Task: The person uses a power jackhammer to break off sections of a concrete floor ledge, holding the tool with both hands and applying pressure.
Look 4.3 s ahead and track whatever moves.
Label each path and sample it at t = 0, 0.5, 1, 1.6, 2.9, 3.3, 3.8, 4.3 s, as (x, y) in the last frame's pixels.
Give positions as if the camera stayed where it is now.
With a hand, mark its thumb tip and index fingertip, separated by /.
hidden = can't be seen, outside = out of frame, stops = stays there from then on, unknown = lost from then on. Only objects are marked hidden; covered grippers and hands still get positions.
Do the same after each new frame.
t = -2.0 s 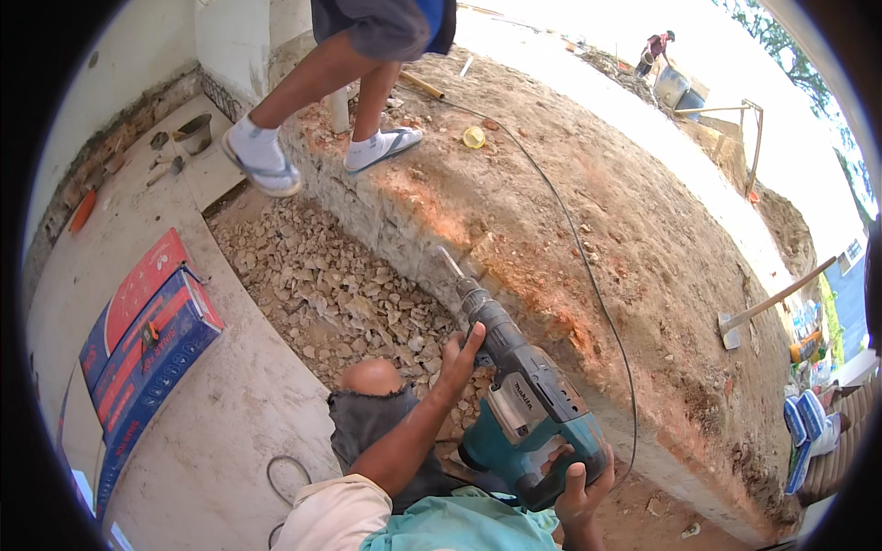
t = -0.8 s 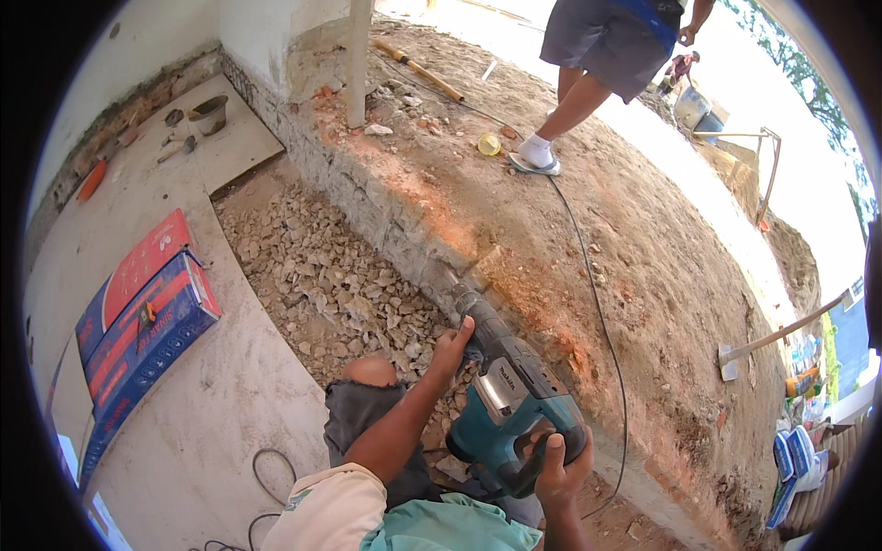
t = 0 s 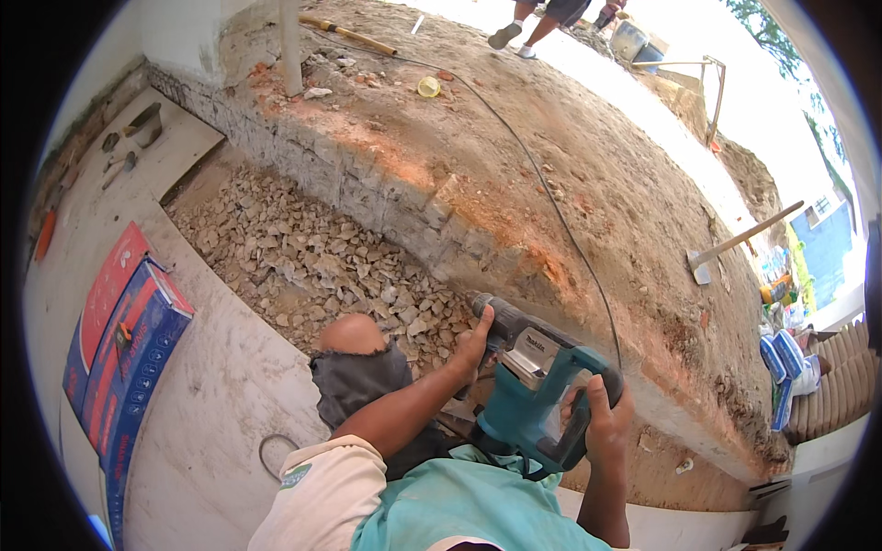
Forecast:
teal Makita jackhammer: (537, 365) (552, 390) (552, 371) (542, 345) (551, 318) (550, 321) (546, 348) (610, 383)
left hand: (491, 306)/(497, 338) (510, 337)/(513, 369) (507, 332)/(518, 362) (497, 318)/(524, 331) (513, 333)/(527, 334) (524, 351)/(531, 351) (518, 354)/(521, 354) (570, 374)/(564, 372)
right hand: (594, 376)/(589, 377) (602, 388)/(598, 393) (597, 364)/(601, 373) (580, 318)/(582, 316) (585, 272)/(589, 282) (584, 264)/(585, 279) (574, 318)/(581, 325) (700, 381)/(691, 367)

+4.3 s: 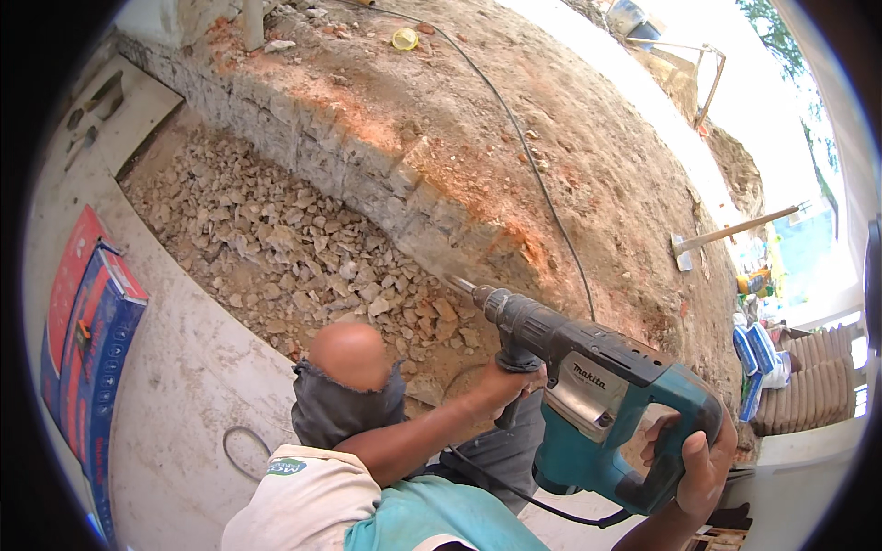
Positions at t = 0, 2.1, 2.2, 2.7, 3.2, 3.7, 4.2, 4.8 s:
teal Makita jackhammer: (593, 397) (607, 328) (605, 324) (609, 306) (569, 318) (571, 309) (561, 304) (545, 301)
left hand: (546, 373)/(539, 370) (553, 316)/(546, 317) (554, 316)/(547, 317) (553, 311)/(548, 313) (532, 315)/(523, 301) (530, 305)/(525, 303) (527, 303)/(524, 291) (514, 298)/(512, 287)
right hand: (700, 429)/(686, 396) (699, 332)/(680, 320) (699, 327)/(680, 318) (709, 286)/(687, 281) (647, 322)/(645, 304) (635, 302)/(638, 294) (619, 316)/(631, 295) (587, 309)/(603, 296)

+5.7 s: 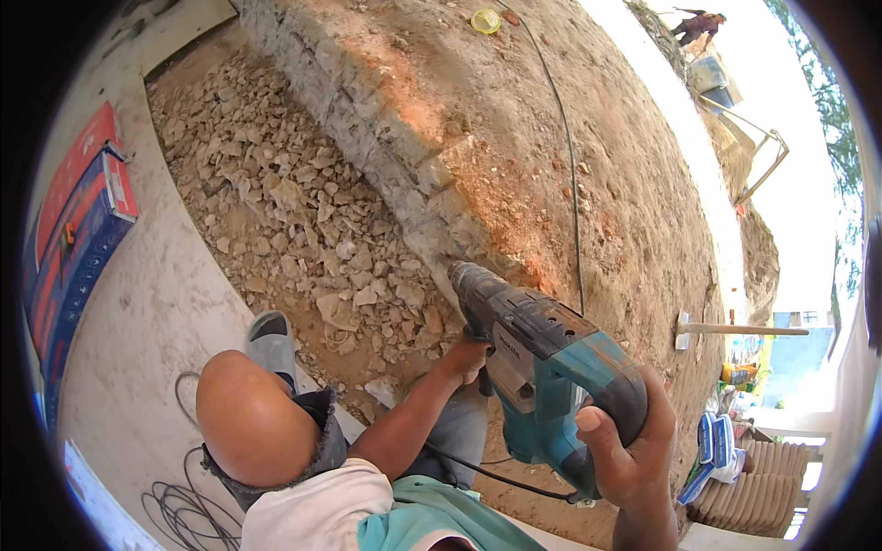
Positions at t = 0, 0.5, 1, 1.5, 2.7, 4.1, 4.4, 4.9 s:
teal Makita jackhammer: (537, 364) (546, 358) (557, 344) (551, 331) (518, 366) (530, 315) (518, 333) (532, 364)
left hand: (508, 335)/(512, 325) (509, 322)/(516, 322) (510, 318)/(516, 318) (506, 319)/(509, 317) (489, 336)/(487, 335) (487, 305)/(490, 304) (482, 305)/(483, 309) (490, 339)/(482, 344)
right hand: (583, 417)/(609, 391) (599, 386)/(613, 371) (622, 349)/(626, 342) (621, 320)/(621, 322) (565, 408)/(581, 387) (573, 316)/(584, 320) (569, 337)/(573, 331) (600, 377)/(605, 359)

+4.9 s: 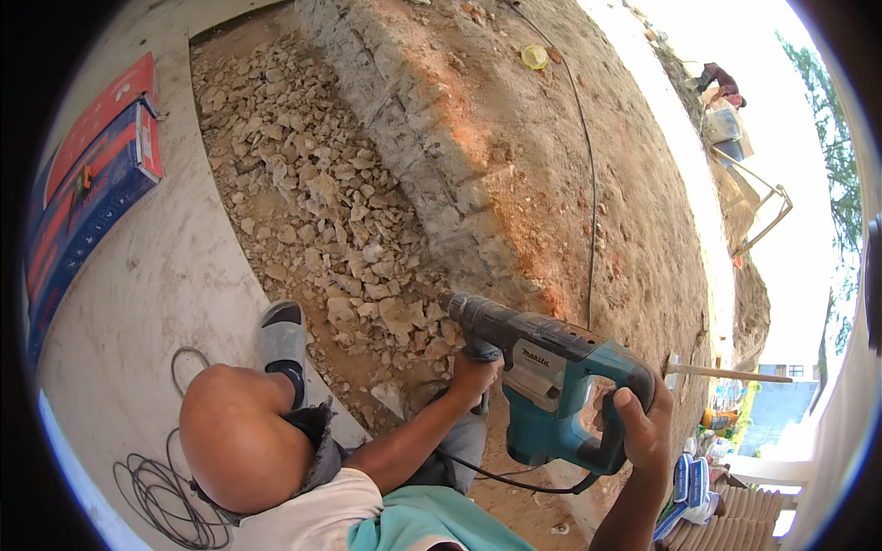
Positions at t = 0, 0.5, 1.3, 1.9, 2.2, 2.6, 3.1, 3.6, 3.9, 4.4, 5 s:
teal Makita jackhammer: (547, 379) (527, 393) (548, 353) (556, 337) (535, 362) (577, 406) (558, 376) (560, 370) (574, 351) (569, 331) (569, 315)
left hand: (503, 355)/(495, 358) (497, 351)/(499, 348) (500, 333)/(498, 330) (512, 324)/(498, 328) (501, 340)/(492, 347) (536, 394)/(525, 399) (510, 394)/(503, 401) (508, 397)/(498, 393) (507, 386)/(489, 371) (516, 484)/(500, 420) (424, 432)/(391, 369)
right hand: (620, 387)/(618, 376) (551, 457)/(574, 440) (613, 364)/(612, 362) (625, 334)/(614, 341) (600, 367)/(600, 362) (655, 406)/(649, 398) (625, 349)/(621, 354) (616, 345)/(621, 339) (614, 318)/(623, 301) (609, 286)/(621, 274) (618, 263)/(629, 264)

